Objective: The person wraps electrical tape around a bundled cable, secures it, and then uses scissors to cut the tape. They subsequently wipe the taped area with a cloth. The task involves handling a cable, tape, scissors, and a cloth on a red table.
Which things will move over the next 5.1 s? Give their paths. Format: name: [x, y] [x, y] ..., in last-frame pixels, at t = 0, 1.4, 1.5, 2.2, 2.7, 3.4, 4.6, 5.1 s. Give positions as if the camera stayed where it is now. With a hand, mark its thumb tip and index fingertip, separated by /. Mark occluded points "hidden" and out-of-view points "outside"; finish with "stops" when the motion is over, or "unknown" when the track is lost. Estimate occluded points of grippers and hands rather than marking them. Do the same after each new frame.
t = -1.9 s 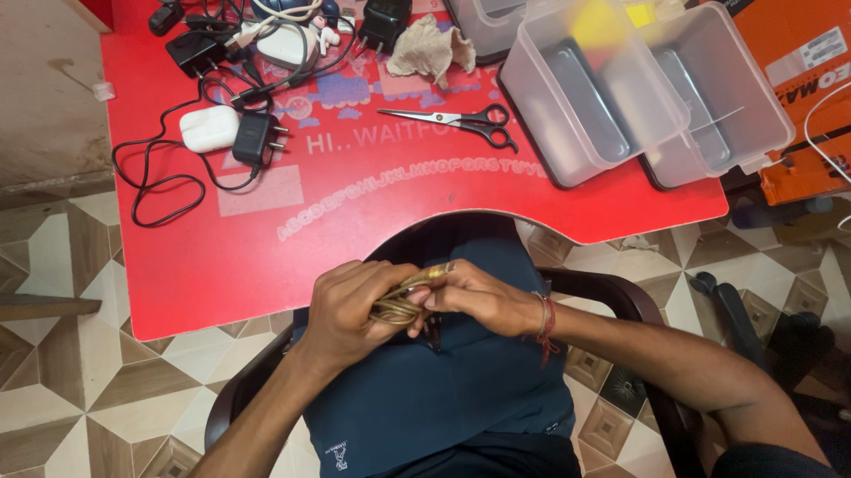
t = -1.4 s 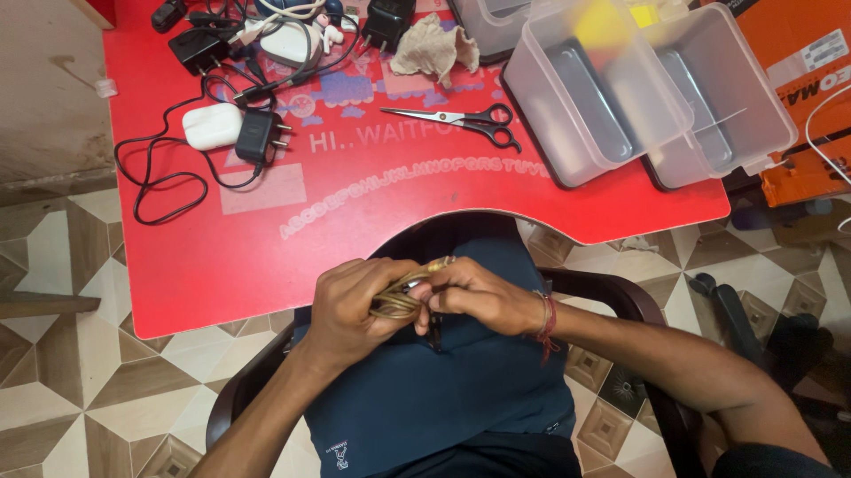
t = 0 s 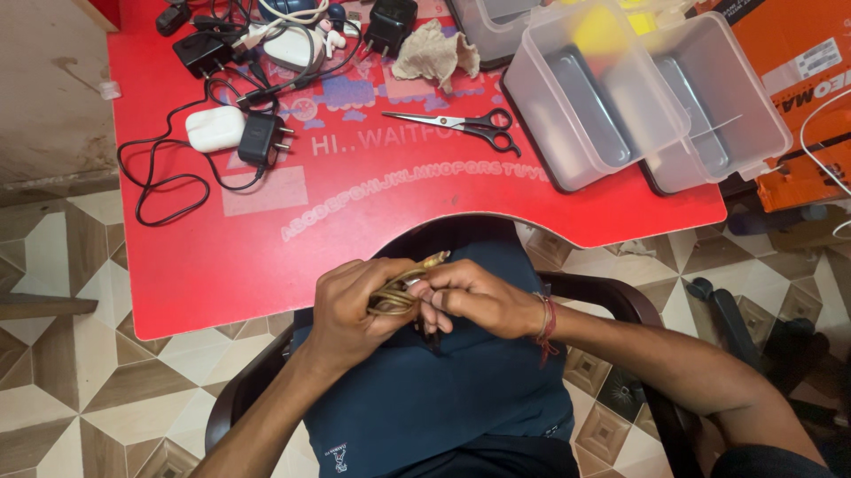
coiled golden-brown cable: [394, 293] [368, 257] [368, 257] [376, 258] [392, 271] [387, 273] [377, 258] [387, 266]
small red tape roll: [416, 287] [414, 277] [414, 279] [419, 281] [427, 282] [425, 280] [422, 271] [423, 268]
left hand: [429, 294]/[413, 270] [400, 256]/[401, 274] [401, 257]/[403, 272] [408, 263]/[415, 269] [418, 280]/[422, 256] [417, 278]/[419, 256] [409, 268]/[417, 247] [416, 284]/[417, 245]
right hand: [440, 296]/[405, 301] [429, 290]/[398, 282] [431, 291]/[400, 285] [432, 292]/[424, 306] [433, 284]/[431, 309] [431, 282]/[428, 311] [435, 284]/[415, 284] [439, 270]/[439, 310]

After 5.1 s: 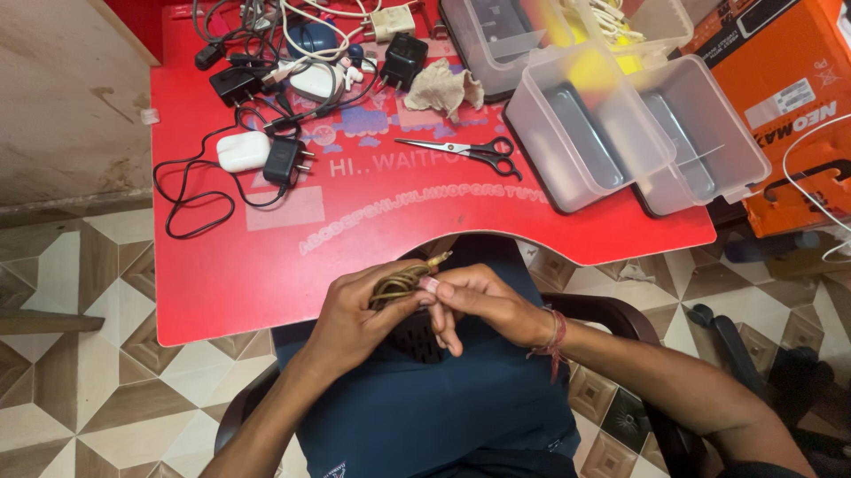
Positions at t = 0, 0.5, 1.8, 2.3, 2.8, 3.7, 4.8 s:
coiled golden-brown cable: [395, 283] [386, 282] [385, 280] [383, 275] [388, 275] [382, 269] [390, 275]
left hand: [422, 300]/[423, 263] [411, 286]/[412, 263] [413, 292]/[416, 266] [407, 288]/[412, 267] [412, 288]/[420, 264] [406, 280]/[417, 265] [412, 287]/[419, 269]
right hand: [444, 286]/[443, 324] [447, 287]/[404, 290] [440, 297]/[426, 321] [434, 308]/[414, 317] [440, 299]/[435, 319] [437, 301]/[414, 304] [446, 292]/[432, 314]

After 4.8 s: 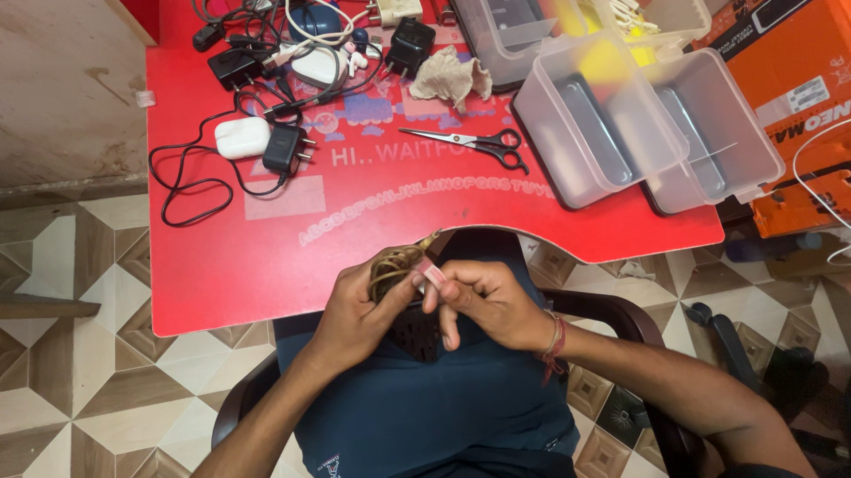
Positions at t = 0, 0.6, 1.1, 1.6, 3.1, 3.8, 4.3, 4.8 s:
right hand: [449, 286]/[434, 307] [444, 292]/[413, 292] [446, 291]/[428, 306] [445, 282]/[425, 298] [449, 290]/[433, 306] [446, 297]/[418, 301] [453, 295]/[442, 315] [456, 300]/[438, 310]

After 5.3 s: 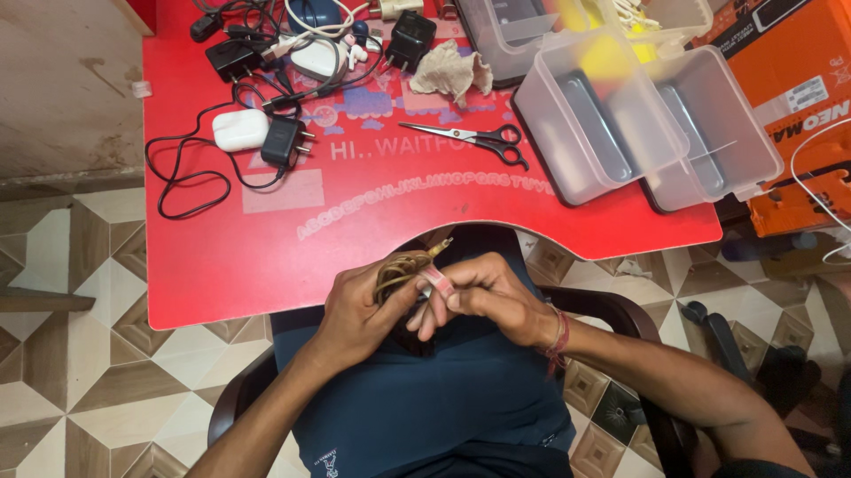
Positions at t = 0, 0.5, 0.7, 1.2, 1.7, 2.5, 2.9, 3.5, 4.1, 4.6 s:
coiled golden-brown cable: [398, 271] [395, 268] [396, 268] [395, 269] [391, 267] [395, 271] [399, 272] [398, 272] [396, 269] [383, 251]
small red tape roll: [436, 281] [435, 280] [435, 280] [433, 282] [429, 279] [431, 284] [435, 287] [434, 284] [434, 280] [422, 268]
left hand: [418, 284]/[422, 259] [415, 281]/[420, 258] [415, 281]/[421, 255] [416, 281]/[420, 255] [412, 275]/[419, 259] [414, 280]/[420, 259] [415, 284]/[423, 261] [415, 283]/[421, 260] [414, 279]/[419, 260] [409, 259]/[426, 268]
right hand: [454, 299]/[443, 320] [451, 299]/[431, 313] [452, 300]/[431, 317] [450, 295]/[423, 316] [448, 303]/[412, 306] [447, 297]/[414, 313] [446, 305]/[414, 319] [445, 305]/[420, 318] [442, 292]/[418, 315] [444, 292]/[448, 238]

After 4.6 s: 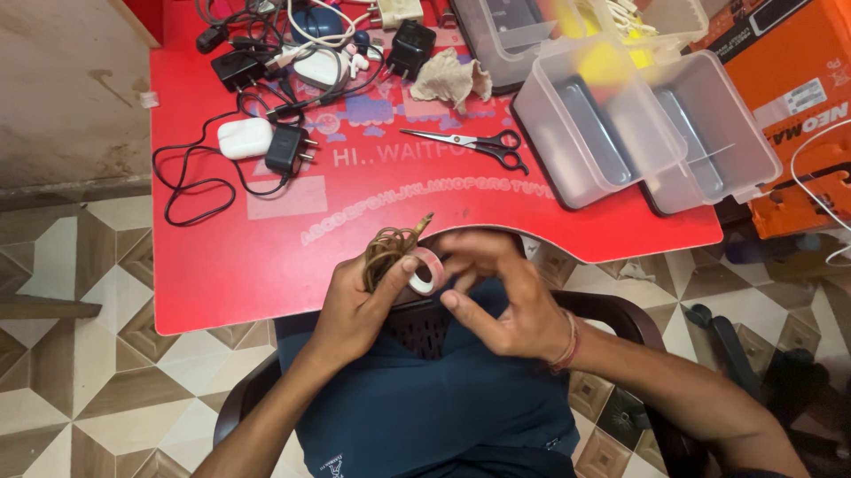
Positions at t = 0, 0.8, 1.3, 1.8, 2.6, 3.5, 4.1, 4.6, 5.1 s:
coiled golden-brown cable: [386, 254] [391, 262] [395, 261] [398, 265] [397, 263] [389, 254] [404, 265] stops
left hand: [411, 261]/[428, 270] [416, 274]/[423, 262] [417, 272]/[422, 255] [420, 273]/[427, 256] [418, 270]/[425, 257] [414, 264]/[423, 250] [419, 273]/[418, 250] [418, 278]/[412, 250] [426, 285]/[416, 250]
right hand: [446, 294]/[450, 241] [443, 289]/[435, 278] [451, 285]/[425, 295] [449, 292]/[425, 302] [443, 301]/[420, 295] [438, 294]/[417, 283] [440, 282]/[430, 268] [439, 290]/[431, 275] [433, 301]/[434, 281]

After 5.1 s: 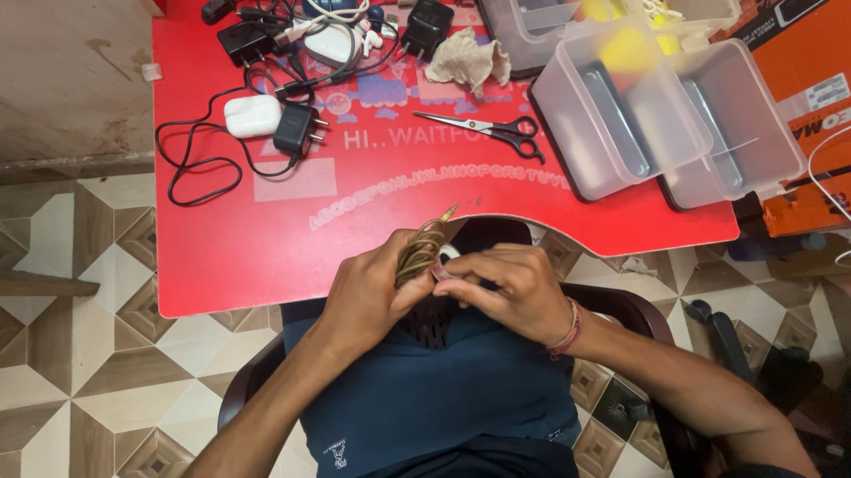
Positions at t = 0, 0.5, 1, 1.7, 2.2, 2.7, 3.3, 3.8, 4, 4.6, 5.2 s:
coiled golden-brown cable: [419, 252] [421, 256] [403, 250] [446, 286] [495, 298] [489, 321] [490, 306] [444, 256] [416, 243] [427, 244] [433, 249]
small red tape roll: [444, 262] [456, 246] [468, 268] [505, 232] [504, 257] [515, 239] [519, 228] [525, 203] [507, 218] [451, 276] [454, 280]
left hand: [435, 274]/[425, 238] [439, 284]/[433, 248] [430, 265]/[427, 253] [459, 303]/[452, 285] [497, 358]/[491, 360] [508, 346]/[499, 305] [484, 315]/[468, 312] [443, 279]/[444, 271] [414, 263]/[427, 243] [420, 274]/[424, 260] [427, 266]/[428, 270]
right hand: [442, 291]/[444, 271] [451, 270]/[451, 252] [448, 282]/[470, 279] [450, 312]/[484, 229] [457, 331]/[485, 260] [498, 269]/[512, 250] [493, 241]/[514, 238] [525, 227]/[513, 204] [503, 254]/[493, 219] [459, 297]/[460, 284] [461, 305]/[461, 286]

